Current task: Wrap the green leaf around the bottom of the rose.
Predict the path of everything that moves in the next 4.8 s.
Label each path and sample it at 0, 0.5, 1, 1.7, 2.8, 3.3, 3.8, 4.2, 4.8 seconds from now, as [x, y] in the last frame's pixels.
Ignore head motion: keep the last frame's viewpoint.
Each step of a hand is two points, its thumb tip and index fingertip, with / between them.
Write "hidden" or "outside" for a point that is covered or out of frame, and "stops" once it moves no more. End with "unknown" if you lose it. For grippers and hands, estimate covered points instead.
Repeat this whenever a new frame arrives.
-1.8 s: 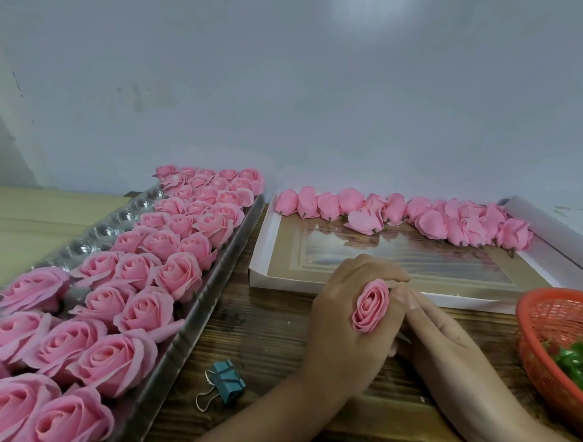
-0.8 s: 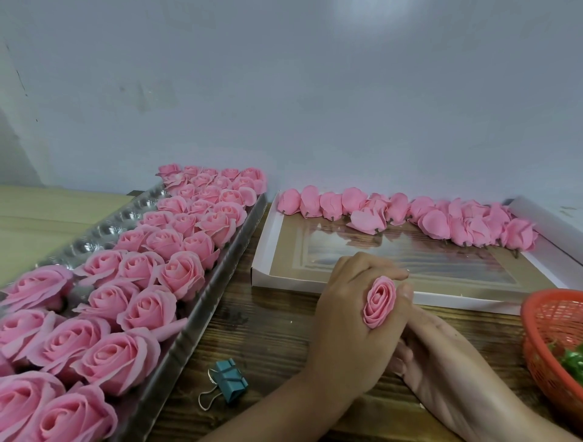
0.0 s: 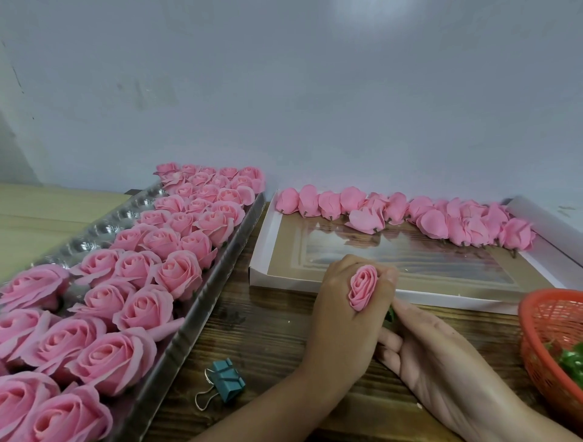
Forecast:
pink artificial rose: [363, 287] [364, 289] [367, 290] [382, 301] [380, 303] [378, 299] [376, 296] stops
left hand: [396, 271]/[399, 277] [398, 273]/[397, 289] [402, 273]/[395, 286] [412, 288]/[401, 302] [404, 283]/[415, 279] [406, 281]/[405, 286] [405, 280]/[406, 279] [407, 281]/[406, 272] [412, 287]/[408, 284]
right hand: [390, 306]/[352, 297] [384, 313]/[356, 304] [380, 317]/[356, 311] [387, 308]/[363, 311] [382, 307]/[359, 305] [386, 314]/[362, 304] [387, 315]/[363, 301] [386, 320]/[363, 299] [378, 336]/[373, 277]

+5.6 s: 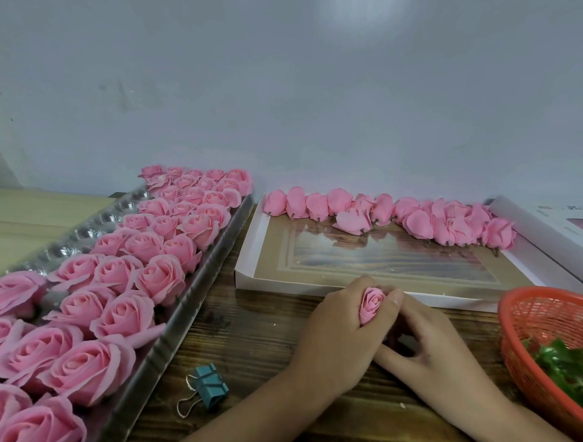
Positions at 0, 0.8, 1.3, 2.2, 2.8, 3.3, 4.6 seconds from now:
pink artificial rose: [371, 305] [398, 288] [391, 292] [378, 311] stops
left hand: [404, 295]/[399, 313] [390, 283]/[394, 287] [400, 322]/[395, 297] [395, 321]/[386, 312] [401, 318]/[384, 320] [402, 312]/[398, 306] [397, 320]/[389, 283]
right hand: [356, 341]/[355, 315] [380, 304]/[376, 293] [388, 306]/[376, 283] [367, 313]/[367, 307] [366, 309]/[374, 309] [366, 321]/[365, 292] [369, 313]/[365, 311]

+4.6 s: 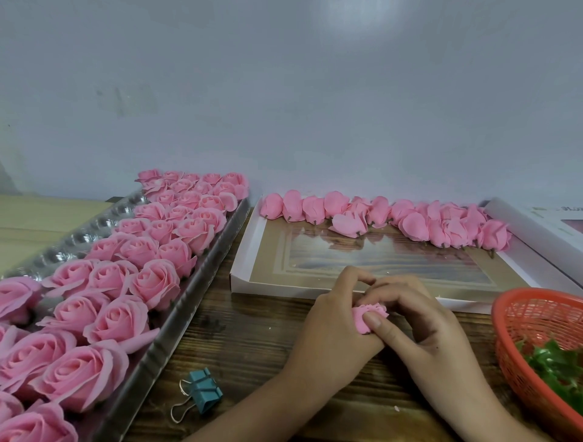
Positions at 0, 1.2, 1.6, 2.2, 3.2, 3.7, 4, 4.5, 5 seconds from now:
left hand: [391, 322]/[383, 285] [387, 318]/[381, 298] [388, 316]/[382, 303] [391, 320]/[385, 309] [392, 317]/[386, 306] [385, 318]/[372, 315] [390, 319]/[384, 308] [387, 320]/[386, 311] [387, 323]/[380, 321]
right hand: [363, 315]/[359, 313] [371, 311]/[363, 303] [361, 323]/[364, 281] [365, 320]/[362, 294] [361, 321]/[365, 295] [363, 318]/[360, 309] [351, 318]/[364, 295] [353, 318]/[362, 299] [363, 319]/[361, 311]

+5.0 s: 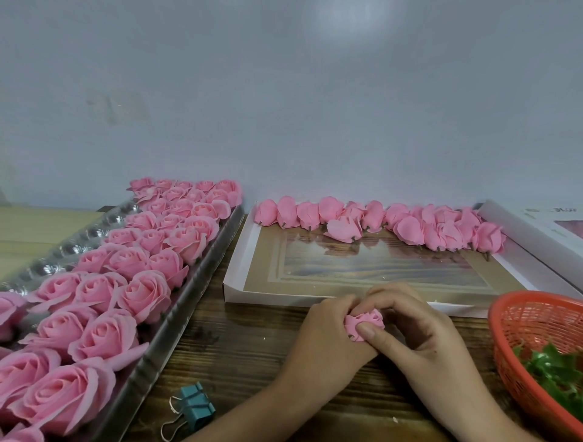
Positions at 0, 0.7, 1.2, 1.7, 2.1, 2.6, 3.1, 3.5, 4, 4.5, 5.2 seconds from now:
pink artificial rose: [363, 324] [365, 324] [363, 321] [354, 315] [355, 316] [355, 317] [366, 325] [368, 334] [377, 347] [365, 332] [374, 334]
left hand: [383, 331]/[376, 329] [386, 330]/[380, 326] [384, 328]/[383, 322] [382, 324]/[372, 329] [382, 325]/[380, 329] [380, 320]/[380, 334] [388, 333]/[376, 338] [400, 338]/[396, 339] [403, 350]/[399, 340] [386, 333]/[381, 343] [383, 332]/[382, 347]
right hand: [358, 328]/[356, 320] [351, 329]/[356, 316] [348, 333]/[355, 310] [372, 310]/[370, 329] [374, 311]/[374, 331] [366, 316]/[374, 318] [374, 307]/[371, 316] [376, 315]/[374, 323] [363, 322]/[376, 333] [375, 315]/[374, 320] [356, 333]/[365, 334]

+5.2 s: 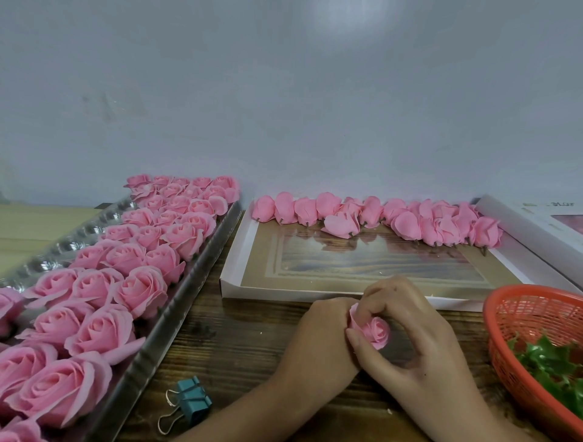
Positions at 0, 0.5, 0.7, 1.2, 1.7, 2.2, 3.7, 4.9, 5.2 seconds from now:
pink artificial rose: [369, 328] [362, 323] [354, 318] [339, 301] [344, 306] [334, 299] [357, 319] stops
left hand: [379, 326]/[378, 340] [364, 329]/[370, 335] [377, 326]/[373, 338] [368, 311]/[374, 315] [358, 316]/[368, 311] [358, 308]/[359, 316] [382, 321]/[369, 332] [372, 317]/[370, 339] [370, 322]/[368, 337]
right hand: [351, 327]/[360, 328] [348, 325]/[359, 331] [342, 328]/[343, 329] [359, 310]/[358, 306] [353, 317]/[359, 321] [359, 318]/[339, 315] [373, 301]/[377, 326] [344, 327]/[350, 312] [344, 329]/[349, 309]

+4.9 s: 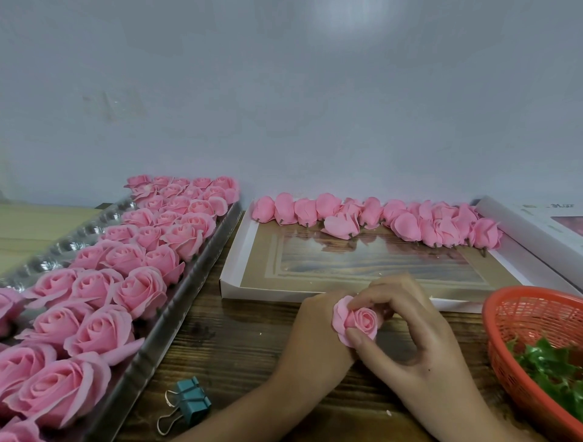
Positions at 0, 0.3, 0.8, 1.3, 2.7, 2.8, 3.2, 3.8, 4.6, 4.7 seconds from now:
pink artificial rose: [356, 321] [355, 321] [361, 325] [364, 328] [347, 314] stops
left hand: [371, 318]/[369, 340] [369, 323]/[367, 338] [371, 321]/[365, 338] [379, 328]/[376, 344] [371, 326]/[356, 340] [367, 326]/[357, 342] [379, 322]/[374, 335] [375, 322]/[372, 339] [372, 318]/[362, 332] [377, 319]/[368, 328]
right hand: [343, 329]/[349, 313] [343, 330]/[348, 310] [342, 328]/[346, 326] [344, 329]/[348, 330] [363, 301]/[358, 287] [367, 312]/[358, 288] [368, 304]/[358, 283] [364, 313]/[354, 287] [364, 311]/[356, 282] [365, 310]/[357, 281]

